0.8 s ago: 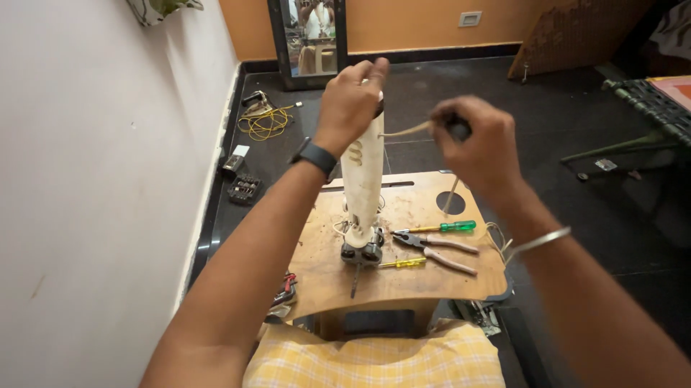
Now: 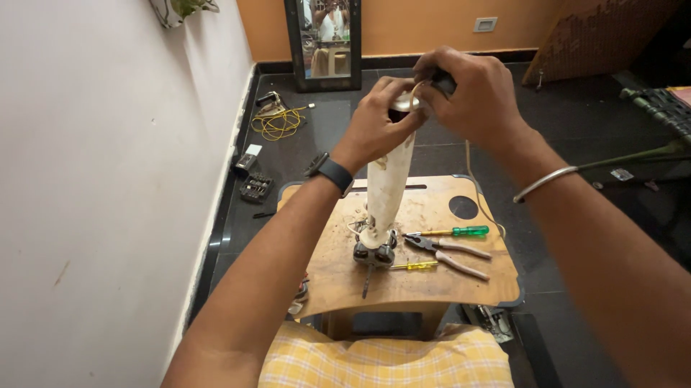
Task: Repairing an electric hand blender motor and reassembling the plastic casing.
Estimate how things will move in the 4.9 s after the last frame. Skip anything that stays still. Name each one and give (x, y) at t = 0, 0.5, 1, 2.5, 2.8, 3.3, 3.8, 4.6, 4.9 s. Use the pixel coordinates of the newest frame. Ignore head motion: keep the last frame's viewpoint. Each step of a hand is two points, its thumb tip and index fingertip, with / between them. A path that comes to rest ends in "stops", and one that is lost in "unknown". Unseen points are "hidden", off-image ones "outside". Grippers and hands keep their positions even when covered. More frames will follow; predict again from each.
black electrical tape roll: (443, 82) (476, 97) (460, 134) (419, 129) (422, 129) (426, 133) stops
left hand: (426, 112)/(416, 81) (418, 110)/(418, 71) (415, 108)/(415, 94) (408, 117)/(432, 90) (405, 117)/(431, 90) (410, 130)/(428, 95) (407, 130)/(431, 96) (413, 128)/(434, 97) (412, 124)/(433, 98)
right hand: (417, 88)/(422, 67) (446, 101)/(462, 81) (444, 140)/(463, 122) (417, 156)/(420, 127) (419, 155)/(423, 126) (428, 159)/(428, 130) stops

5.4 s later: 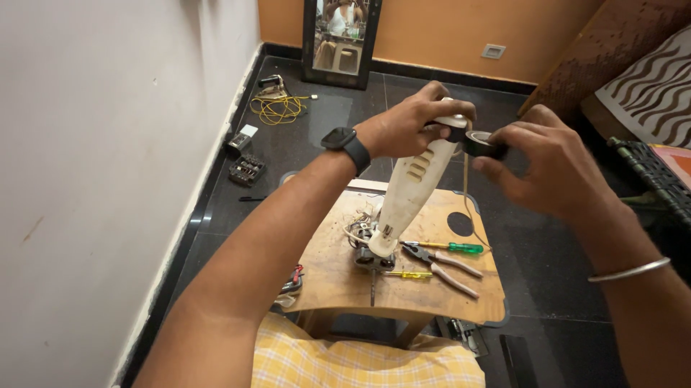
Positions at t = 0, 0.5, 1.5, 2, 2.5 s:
white hand blender body with cord: (411, 184) (414, 184) (426, 186) stops
black electrical tape roll: (485, 144) (527, 137) (498, 137) (495, 135) hidden
left hand: (445, 133)/(476, 110) (442, 134)/(472, 114) (457, 143)/(486, 123) (451, 151)/(485, 128) (460, 148)/(490, 122)
right hand: (477, 168)/(492, 146) (501, 149)/(522, 138) (486, 141)/(484, 127) (480, 141)/(475, 128) (483, 126)/(499, 126)

